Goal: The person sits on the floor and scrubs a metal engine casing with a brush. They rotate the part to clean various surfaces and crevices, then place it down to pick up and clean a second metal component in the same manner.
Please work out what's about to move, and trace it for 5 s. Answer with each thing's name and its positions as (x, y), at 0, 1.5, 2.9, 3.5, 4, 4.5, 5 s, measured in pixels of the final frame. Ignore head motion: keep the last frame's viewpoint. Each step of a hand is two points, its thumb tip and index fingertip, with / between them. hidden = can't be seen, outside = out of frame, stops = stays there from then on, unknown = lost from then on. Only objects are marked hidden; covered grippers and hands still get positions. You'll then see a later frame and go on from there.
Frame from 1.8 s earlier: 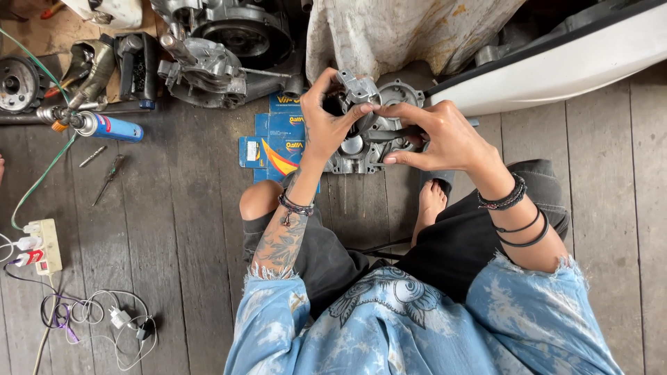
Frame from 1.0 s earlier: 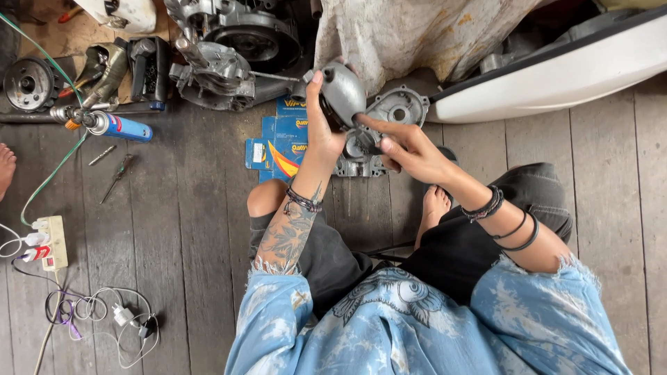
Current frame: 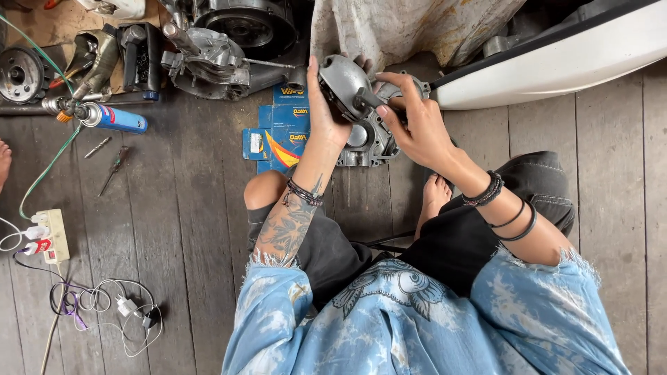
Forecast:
domed silver metal engine cover: (344, 87) (350, 85) (351, 85) (352, 89) (352, 89) (359, 94) (353, 97)
dark long-handled scrub brush: (402, 123) (401, 120) (407, 114) (408, 112) (410, 116) (415, 109) (409, 129)
left hand: (312, 56)/(345, 58) (337, 65)/(345, 57) (349, 72)/(350, 60) (335, 77)/(349, 59) (331, 78)/(349, 61) (329, 70)/(359, 64) (321, 58)/(363, 69)
right hand: (381, 106)/(381, 80) (381, 110)/(377, 76) (383, 109)/(375, 70) (388, 104)/(375, 73) (385, 109)/(374, 74) (390, 101)/(381, 79) (380, 129)/(374, 78)

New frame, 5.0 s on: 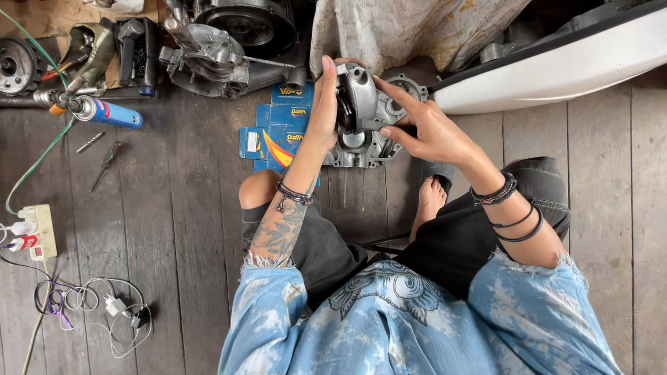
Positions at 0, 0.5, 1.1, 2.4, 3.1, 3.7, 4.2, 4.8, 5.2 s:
domed silver metal engine cover: (356, 97) (358, 104) (358, 105) (356, 100) (356, 95) (348, 92) (345, 87) (346, 96) (352, 96)
dark long-handled scrub brush: (411, 130) (412, 129) (416, 122) (420, 117) (417, 118) (415, 130) (412, 122) (410, 122) (412, 130)
left hand: (326, 57)/(366, 69) (350, 63)/(374, 74) (352, 65)/(377, 78) (344, 66)/(380, 74) (338, 60)/(372, 73) (325, 62)/(363, 55) (319, 65)/(355, 49) (330, 84)/(340, 57) (335, 79)/(346, 55)
right hand: (382, 129)/(377, 79) (388, 127)/(379, 81) (397, 113)/(382, 74) (397, 109)/(394, 62) (394, 111)/(395, 60) (383, 133)/(387, 76) (383, 119)/(383, 96) (386, 114)/(377, 105) (381, 122)/(374, 115)

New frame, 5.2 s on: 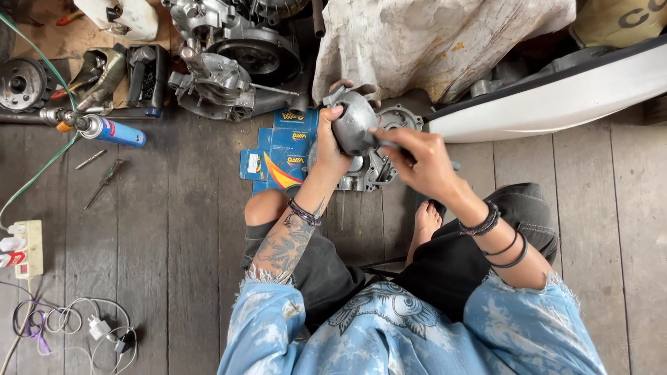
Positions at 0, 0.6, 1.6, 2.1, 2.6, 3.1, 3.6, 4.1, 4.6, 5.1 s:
domed silver metal engine cover: (354, 122) (355, 120) (356, 121) (357, 124) (360, 120) (356, 127) (352, 123) (351, 122) (357, 131) (361, 141)
dark long-handled scrub brush: (411, 154) (412, 151) (418, 140) (412, 151) (420, 137) (413, 150) (410, 139) (404, 153) (414, 141) (416, 144)
left hand: (340, 106)/(350, 85) (348, 105)/(348, 83) (356, 104)/(353, 91) (338, 102)/(339, 89) (348, 98)/(354, 102) (335, 96)/(352, 104) (328, 92)/(344, 94) (325, 91)/(341, 99) (340, 93)/(349, 96) (360, 100)/(363, 107)
right hand: (382, 146)/(375, 140) (383, 143)/(376, 136) (397, 128)/(387, 116) (385, 143)/(374, 132) (398, 125)/(389, 111) (387, 143)/(379, 133) (388, 131)/(381, 116) (384, 145)/(379, 139) (392, 133)/(401, 132) (391, 137)/(398, 134)

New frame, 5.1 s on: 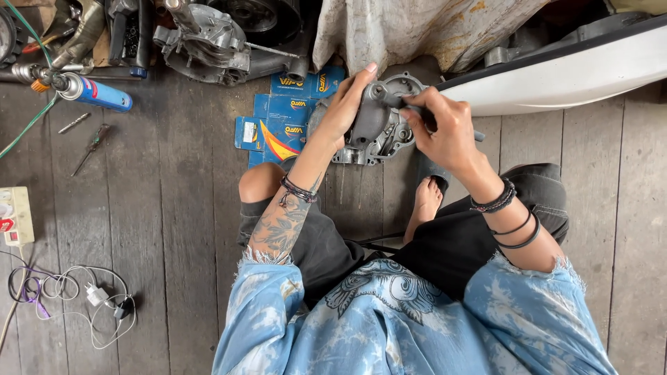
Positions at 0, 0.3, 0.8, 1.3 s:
left hand: (372, 66)/(372, 74) (364, 61)/(361, 72) (371, 67)/(380, 87) (372, 69)/(393, 99)
right hand: (404, 109)/(412, 106) (400, 120)/(403, 123) (408, 107)/(415, 106) (413, 109)/(418, 106)

